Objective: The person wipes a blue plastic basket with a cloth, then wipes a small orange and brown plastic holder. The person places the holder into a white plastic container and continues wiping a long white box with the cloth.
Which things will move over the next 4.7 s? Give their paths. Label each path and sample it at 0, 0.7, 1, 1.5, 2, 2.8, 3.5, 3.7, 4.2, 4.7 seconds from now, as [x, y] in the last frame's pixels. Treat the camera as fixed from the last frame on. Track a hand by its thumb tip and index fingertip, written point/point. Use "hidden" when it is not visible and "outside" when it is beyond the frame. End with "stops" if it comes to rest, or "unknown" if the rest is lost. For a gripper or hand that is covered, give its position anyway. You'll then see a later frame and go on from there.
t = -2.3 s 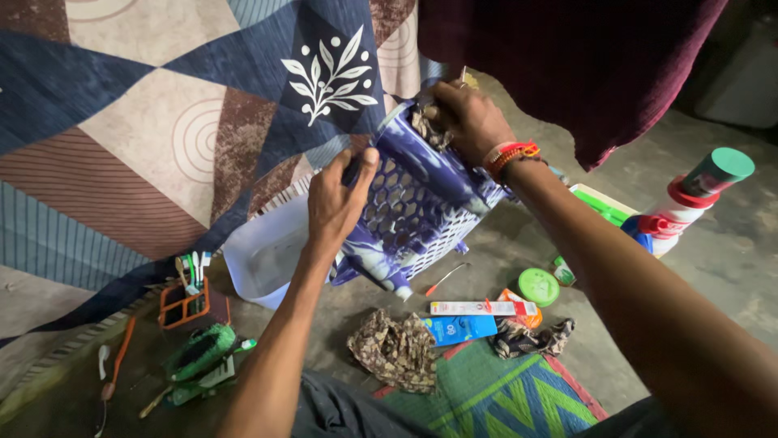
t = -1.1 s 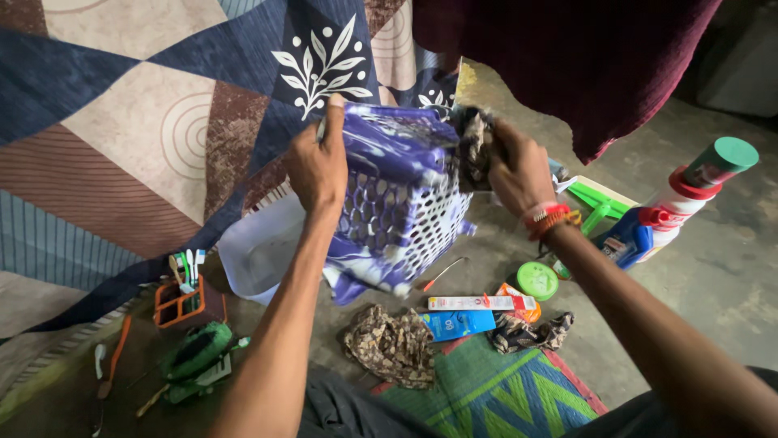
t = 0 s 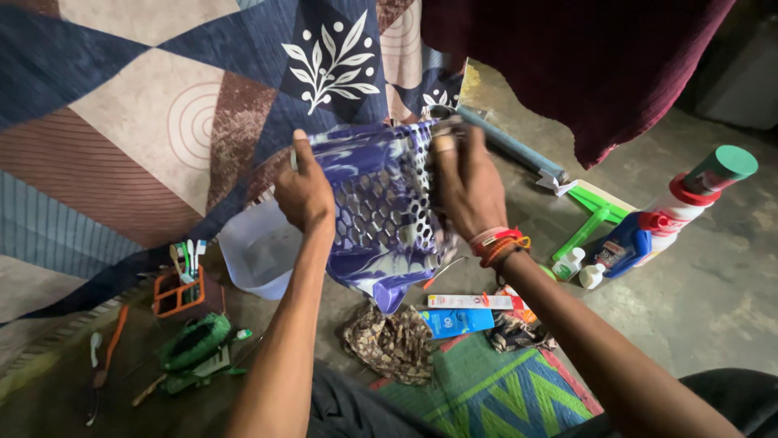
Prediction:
blue perforated plastic basket: [377, 209] [379, 204] [380, 207] [401, 204] [429, 145] [404, 157] [395, 193] [393, 193] [385, 199] [387, 200]
dark patterned cloth: [442, 152] [418, 219] [426, 217] [471, 244] [487, 102] [447, 168] [443, 95] [441, 157] [411, 116] [413, 143]
left hand: [299, 132]/[309, 151] [282, 156]/[295, 183] [285, 170]/[301, 190] [308, 196]/[327, 211] [378, 147]/[380, 159] [396, 159]/[396, 169] [340, 121]/[344, 130] [334, 133]/[336, 139] [322, 148]/[326, 153] [332, 127]/[325, 150]
right hand: [445, 141]/[453, 133] [417, 233]/[428, 223] [427, 218]/[434, 220] [464, 216]/[483, 234] [480, 101]/[493, 105] [450, 192]/[459, 153] [449, 86]/[455, 99] [438, 85]/[445, 97] [417, 92]/[423, 100] [412, 135]/[425, 139]

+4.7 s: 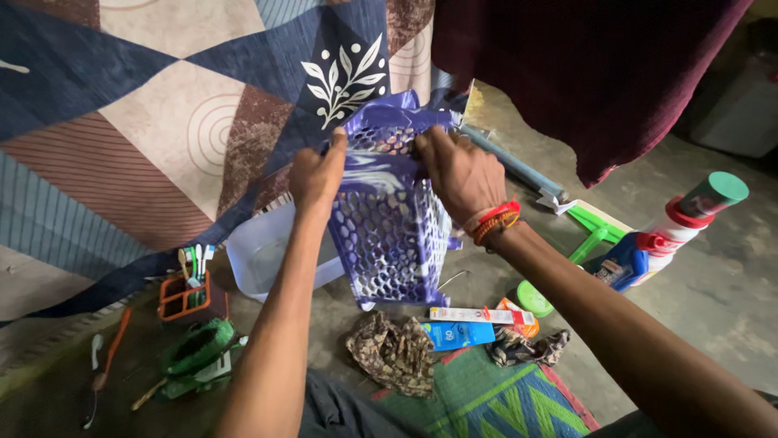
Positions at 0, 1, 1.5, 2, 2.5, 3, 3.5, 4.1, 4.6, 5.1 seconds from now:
blue perforated plastic basket: [391, 204] [395, 156] [409, 188] [406, 207] [414, 207] [403, 202] [411, 203] [433, 196] [447, 201] [464, 197]
dark patterned cloth: [421, 148] [470, 145] [429, 171] [457, 198] [395, 178] [456, 161] [385, 140] [490, 188] [419, 142] [522, 163]
left hand: [340, 131]/[332, 153] [321, 129]/[331, 151] [337, 206]/[350, 210] [360, 174]/[350, 170] [389, 207]/[352, 166] [365, 197]/[339, 181] [388, 192]/[367, 170] [413, 184]/[394, 157] [434, 190]/[412, 157] [442, 188]/[424, 157]
right hand: [420, 141]/[432, 146] [493, 117]/[489, 131] [439, 177]/[428, 155] [473, 206]/[458, 188] [398, 170]/[388, 157] [460, 175]/[444, 156] [387, 139]/[379, 126] [505, 201]/[489, 184] [425, 156]/[425, 127] [533, 165]/[533, 157]

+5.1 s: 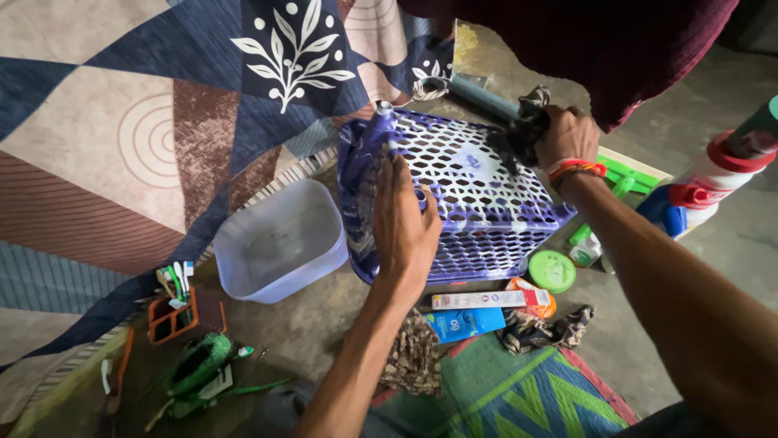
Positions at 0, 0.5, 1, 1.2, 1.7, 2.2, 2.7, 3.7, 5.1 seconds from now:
blue perforated plastic basket: [452, 195] [449, 196] [453, 197] [443, 198] [458, 189] [449, 129] [409, 154] [429, 173] [415, 138]
dark patterned cloth: [525, 131] [515, 162] [446, 178] [508, 182] [463, 161] [525, 106] [514, 185] [545, 166] [549, 191]
left hand: [425, 187]/[399, 152] [432, 187]/[401, 149] [437, 195]/[403, 156] [432, 187]/[401, 154] [486, 135]/[409, 122] [442, 185]/[434, 173] [458, 183]/[457, 152] [445, 202]/[454, 191] [369, 167]/[374, 155]
right hand: [539, 132]/[538, 122] [530, 183]/[530, 160] [469, 203]/[467, 180] [535, 197]/[532, 169] [464, 197]/[459, 151] [502, 97]/[516, 70] [512, 159]/[526, 135] [575, 117]/[576, 109] [537, 138]/[538, 117]

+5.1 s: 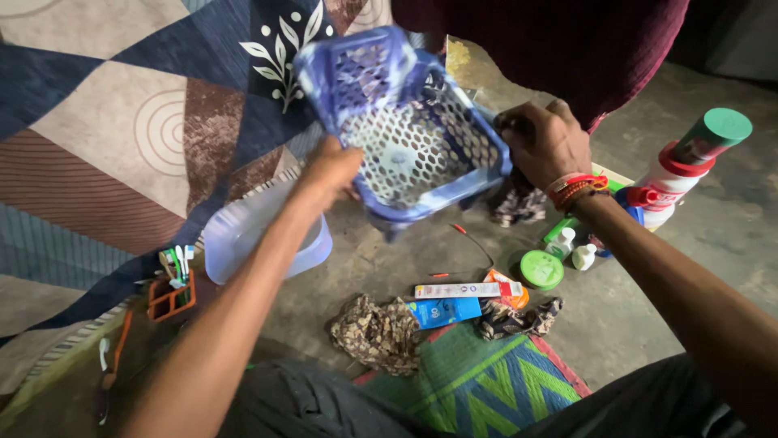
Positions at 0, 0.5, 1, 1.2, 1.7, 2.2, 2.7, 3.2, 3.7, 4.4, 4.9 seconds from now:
blue perforated plastic basket: [401, 131] [412, 172] [406, 167] [404, 153] [416, 153] [434, 161] [439, 155] [438, 149] [447, 143] [457, 141] [453, 141]
dark patterned cloth: [517, 183] [520, 195] [504, 216] [499, 231] [490, 247] [492, 242] [494, 243] [488, 250] [491, 249] [496, 245] [514, 241]
translucent white plastic container: [261, 236] [261, 236] [261, 236] [261, 236] [279, 226] [294, 199] [302, 194] [298, 194] [302, 188] [306, 187] [305, 194]
left hand: [358, 156]/[363, 146] [362, 117]/[373, 94] [367, 156]/[352, 120] [351, 191]/[307, 172] [344, 224]/[338, 216] [362, 217]/[354, 201] [350, 214]/[353, 215] [349, 204]/[352, 206] [356, 202]/[359, 191] [363, 208]/[361, 187] [340, 214]/[347, 209]
right hand: [507, 134]/[508, 116] [501, 148]/[527, 118] [495, 183]/[503, 147] [488, 195]/[476, 171] [462, 209]/[456, 197] [476, 213]/[474, 198] [476, 208]/[485, 192] [469, 203]/[476, 189] [485, 192]/[482, 181] [482, 200]/[492, 182] [498, 205]/[507, 179]

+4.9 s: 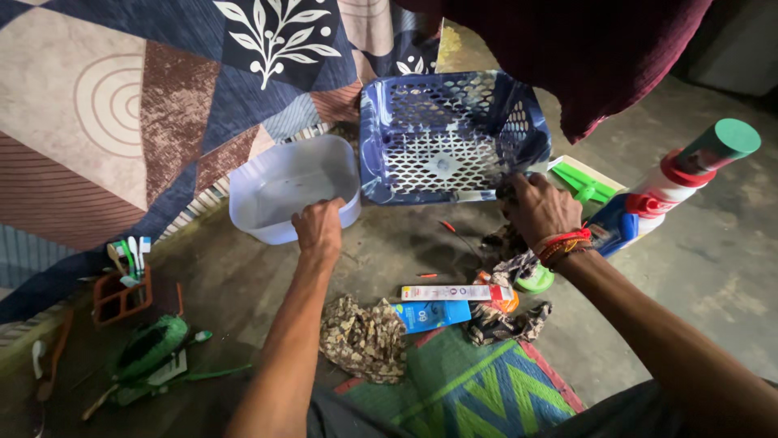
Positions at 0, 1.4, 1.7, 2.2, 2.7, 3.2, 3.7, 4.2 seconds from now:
dark patterned cloth: [511, 243] [558, 265] stops
orange and brown plastic holder: [131, 297] [131, 297] [131, 297] [131, 297] [131, 297] [101, 300] [137, 287] [302, 262]
bunch of toothbrushes: [129, 257] [129, 257] [129, 257] [129, 257] [129, 257] [102, 268] [147, 258] [302, 241]
long white box: [457, 292] [479, 286] [484, 287] stops
blue tube: [432, 314] [446, 311] [436, 303] [385, 332] stops
left hand: [332, 211]/[339, 206] [436, 291]/[432, 271] [399, 307]/[397, 281] [353, 258]/[350, 222] [222, 270]/[203, 246] [152, 301]/[97, 291] [185, 286]/[150, 265] [314, 284]/[298, 241]
right hand: [503, 206]/[513, 179] [450, 320]/[448, 285] [457, 313]/[464, 278] [348, 245]/[355, 219] [217, 263]/[232, 236] [148, 308]/[153, 280] [185, 298]/[191, 265] [312, 271]/[335, 236]

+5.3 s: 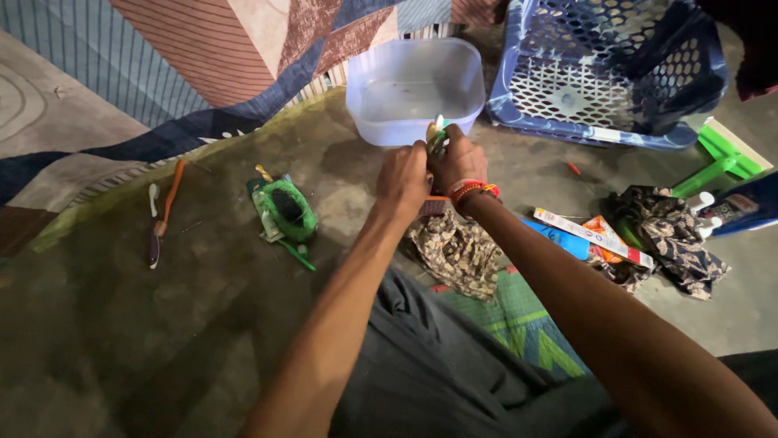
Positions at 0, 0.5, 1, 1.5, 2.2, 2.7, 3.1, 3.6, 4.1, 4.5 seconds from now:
orange and brown plastic holder: [428, 198] [422, 189] [422, 189] [416, 181] [419, 175] [419, 175] [414, 180] [441, 176] [447, 161] [474, 160]
bunch of toothbrushes: [438, 137] [405, 112] [347, 173] [338, 195] stops
white and mint toothbrush: hidden [418, 172] [418, 172] [418, 172] [385, 145] [361, 152] [343, 169] stops
left hand: [423, 171]/[422, 155] [401, 122]/[394, 110] [358, 163]/[337, 152] [405, 169]/[394, 164] [359, 113]/[359, 115] [341, 146]/[335, 132] [410, 197]/[390, 145] [370, 200]/[367, 184] [410, 196]/[398, 130] [405, 179]/[444, 129]
right hand: [424, 146]/[443, 136] [391, 103]/[411, 97] [344, 152]/[346, 144] [452, 133]/[457, 104] [405, 64]/[396, 55] [375, 140]/[384, 119] [409, 188]/[426, 146] [428, 205]/[437, 147] [435, 195]/[447, 137] [466, 172]/[450, 170]

